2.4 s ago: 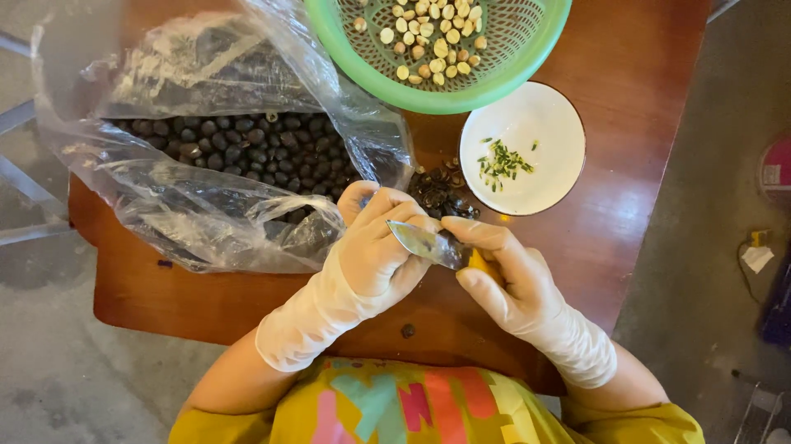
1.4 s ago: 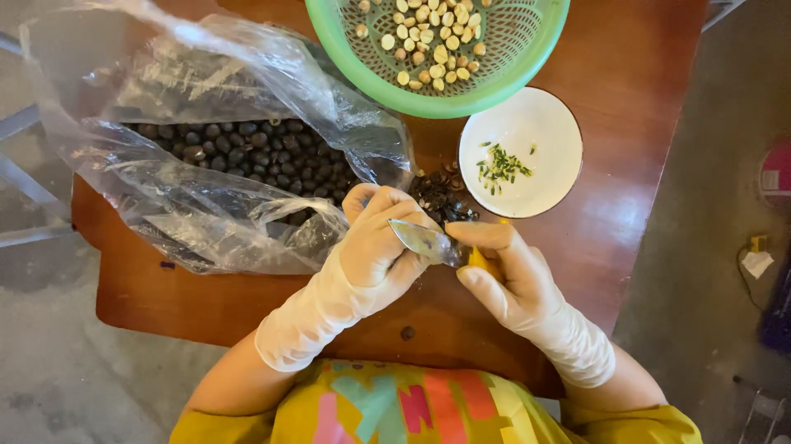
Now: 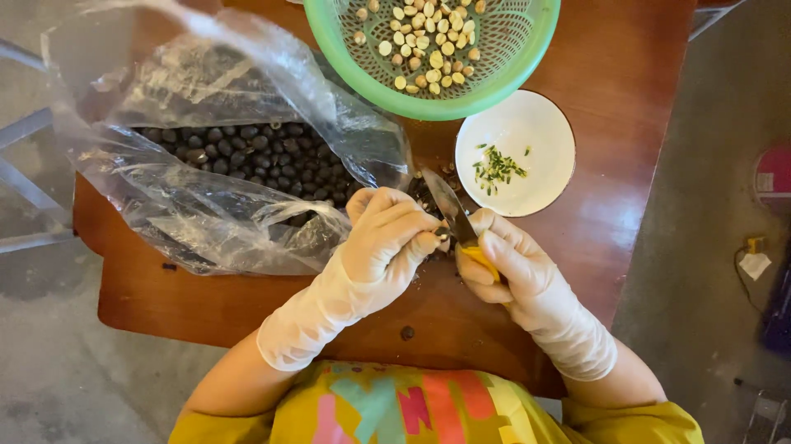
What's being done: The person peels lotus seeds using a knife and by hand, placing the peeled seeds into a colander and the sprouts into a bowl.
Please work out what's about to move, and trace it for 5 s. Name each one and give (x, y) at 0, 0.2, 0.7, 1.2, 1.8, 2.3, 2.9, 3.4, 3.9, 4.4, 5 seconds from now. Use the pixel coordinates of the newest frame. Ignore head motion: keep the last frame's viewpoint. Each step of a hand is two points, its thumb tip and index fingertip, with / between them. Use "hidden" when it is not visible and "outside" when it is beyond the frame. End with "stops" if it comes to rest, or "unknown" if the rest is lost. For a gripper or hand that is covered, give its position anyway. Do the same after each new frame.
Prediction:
yellow-handled knife: (462, 229) (459, 230) (441, 258) (442, 261) (443, 266) (446, 259) (441, 266) (449, 255) (442, 262) (452, 246) (447, 235)
left hand: (442, 239)/(439, 228) (445, 242)/(445, 228) (441, 244)/(442, 238) (439, 247)/(431, 250) (438, 248)/(435, 248) (449, 252)/(438, 248) (435, 255)/(427, 253) (449, 258)/(438, 249) (443, 253)/(437, 252) (449, 255)/(446, 243) (445, 247)/(430, 228)
right hand: (488, 236)/(470, 237) (486, 251)/(458, 236) (464, 281)/(448, 226) (464, 285)/(446, 231) (466, 288)/(446, 234) (474, 281)/(447, 234) (467, 284)/(446, 230) (472, 279)/(446, 233) (466, 273)/(450, 231) (481, 268)/(450, 230) (471, 260)/(460, 217)

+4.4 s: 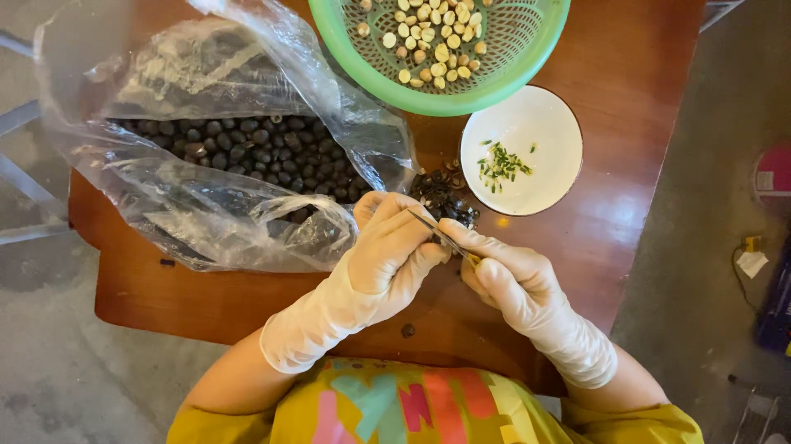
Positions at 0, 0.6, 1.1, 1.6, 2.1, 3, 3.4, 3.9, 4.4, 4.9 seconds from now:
yellow-handled knife: (455, 245) (450, 234) (462, 227) (448, 251) (459, 229) (481, 224) (459, 241) (461, 230) (455, 236) (454, 236)
lotus seed: (439, 241) (439, 232) (439, 225) (436, 229) (440, 228) (432, 212) (433, 212) (439, 217) (440, 225) (444, 229)
left hand: (452, 255)/(449, 243) (448, 247)/(432, 227) (439, 234)/(433, 218) (426, 234)/(437, 220) (437, 237)/(439, 217) (419, 224)/(432, 201) (420, 221)/(434, 202) (432, 229)/(437, 203) (433, 233)/(431, 217) (439, 238)/(436, 225)
right hand: (483, 269)/(452, 229) (473, 260)/(463, 216) (488, 253)/(474, 209) (475, 271)/(464, 211) (479, 257)/(461, 210) (497, 255)/(476, 204) (481, 262)/(465, 218) (486, 259)/(454, 217) (480, 263)/(454, 217) (478, 263)/(455, 224)

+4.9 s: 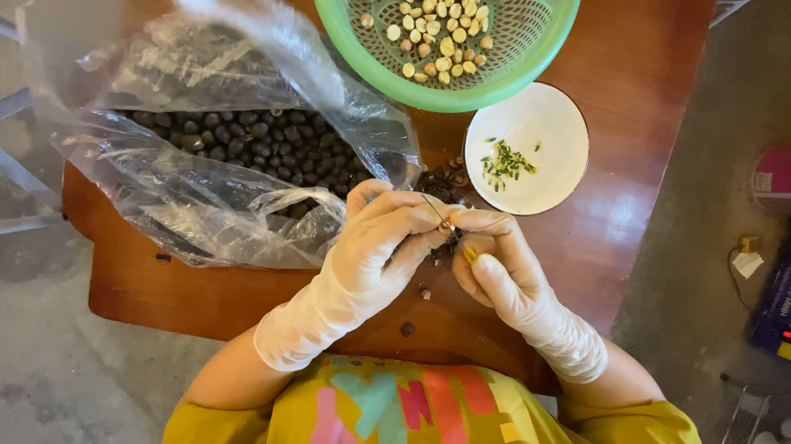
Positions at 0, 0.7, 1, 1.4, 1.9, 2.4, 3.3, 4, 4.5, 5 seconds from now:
yellow-handled knife: (456, 234) (444, 254) (445, 253) (449, 254) (448, 245) (447, 245) (503, 248) (482, 258) (492, 249) (479, 262)
lotus seed: (446, 227) (442, 242) (441, 240) (444, 243) (446, 236) (439, 238) (460, 242) (448, 225) stops
left hand: (441, 236)/(439, 222) (432, 243)/(452, 217) (436, 247)/(457, 225) (441, 250)/(460, 230) (443, 245)/(451, 233) (436, 246)/(451, 220) (452, 247)/(473, 229) (445, 229)/(470, 233) (444, 229)/(463, 244) (448, 240)/(456, 236)
right hand: (480, 261)/(457, 222) (471, 278)/(454, 237) (472, 277)/(455, 242) (473, 282)/(457, 241) (473, 269)/(457, 226) (463, 274)/(444, 226) (467, 250)/(479, 234) (460, 247)/(470, 229) (470, 244)/(473, 211) (466, 245)/(466, 220)

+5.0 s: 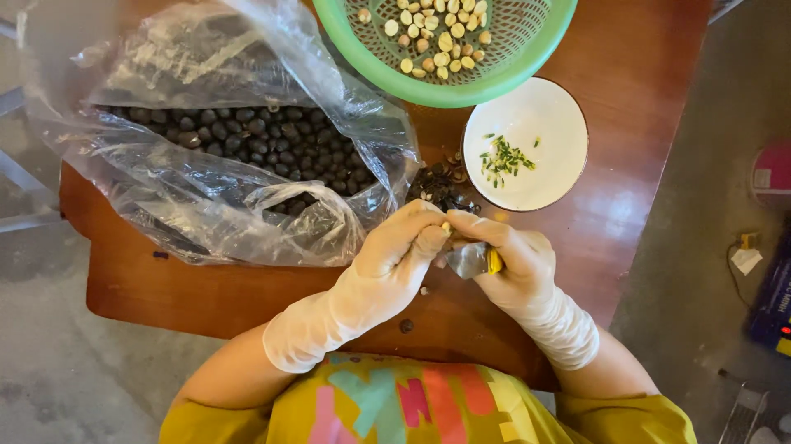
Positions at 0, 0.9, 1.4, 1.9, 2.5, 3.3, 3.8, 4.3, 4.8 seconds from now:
yellow-handled knife: (477, 260) (542, 198) (559, 164) (587, 158) (505, 228) (490, 225) (485, 226) (481, 225) (477, 226)
clear plastic bag of dark lotus seeds: (230, 137) (230, 137) (230, 137) (230, 137) (221, 139) (218, 139) (227, 138) (265, 139) (222, 153)
lotus seed: (445, 227) (433, 209) (446, 224) hidden hidden hidden hidden hidden hidden
left hand: (446, 237)/(454, 233) (433, 221)/(452, 216) (453, 240)/(454, 216) outside (332, 225)/(322, 215) (160, 185)/(26, 154) (212, 149)/(136, 112) (314, 165)/(253, 106) (276, 200)/(256, 182)
right hand: (464, 243)/(465, 217) (517, 198)/(521, 177) (531, 172)/(532, 166) (553, 167)/(543, 147) (484, 221)/(471, 183) (472, 224)/(460, 186) (469, 226)/(456, 187) (467, 229)/(456, 188) (468, 234)/(453, 188)

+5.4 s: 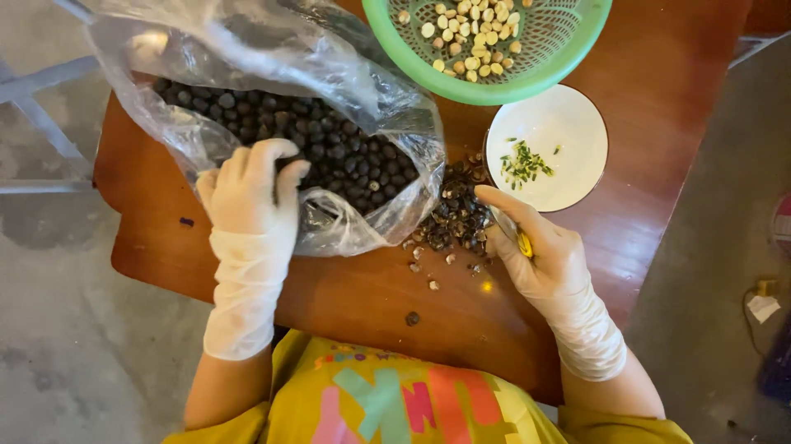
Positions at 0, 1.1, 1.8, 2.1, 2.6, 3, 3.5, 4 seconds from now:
yellow-handled knife: (513, 231) (508, 231) (514, 236) (505, 272) (508, 245) (499, 247) (494, 252) (496, 254)
left hand: (304, 167)/(291, 157) (314, 137)/(310, 130) (318, 183)/(309, 163) (434, 263)/(444, 243) (458, 263)/(459, 230) (458, 262)/(458, 229) (453, 255)/(458, 227) (450, 262)/(461, 230)
right hand: (492, 230)/(486, 190) (486, 232)/(480, 192) (492, 234)/(490, 196) (471, 273)/(478, 242) (474, 258)/(475, 235) (470, 260)/(468, 236) (471, 260)/(471, 236) (470, 264)/(473, 243)

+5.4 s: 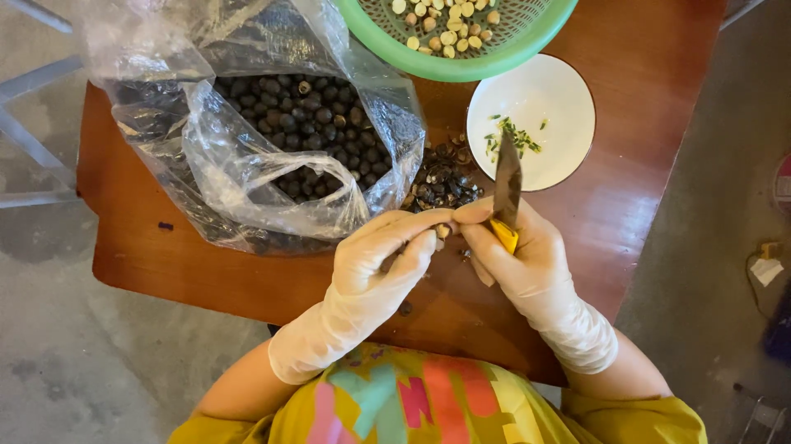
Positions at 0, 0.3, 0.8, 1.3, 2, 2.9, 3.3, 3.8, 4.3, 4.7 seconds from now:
yellow-handled knife: (506, 207) (492, 227) (475, 242) (491, 236) (504, 238) (514, 220) (514, 196) (494, 214) (482, 204) (493, 199)
left hand: (432, 240)/(442, 215) (434, 241)/(439, 212) (439, 240)/(440, 215) (437, 239)/(443, 211) (438, 240)/(449, 215) (421, 234)/(443, 224) (418, 227)/(446, 222) (423, 226)/(442, 223) (430, 228)/(449, 219) (444, 237)/(440, 224)
right hand: (469, 232)/(466, 216) (457, 240)/(466, 216) (453, 240)/(464, 226) (457, 237)/(467, 229) (463, 242)/(464, 231) (471, 240)/(468, 224) (480, 233)/(475, 214) (466, 244)/(456, 215) (456, 235)/(452, 211) (463, 226)/(456, 215)

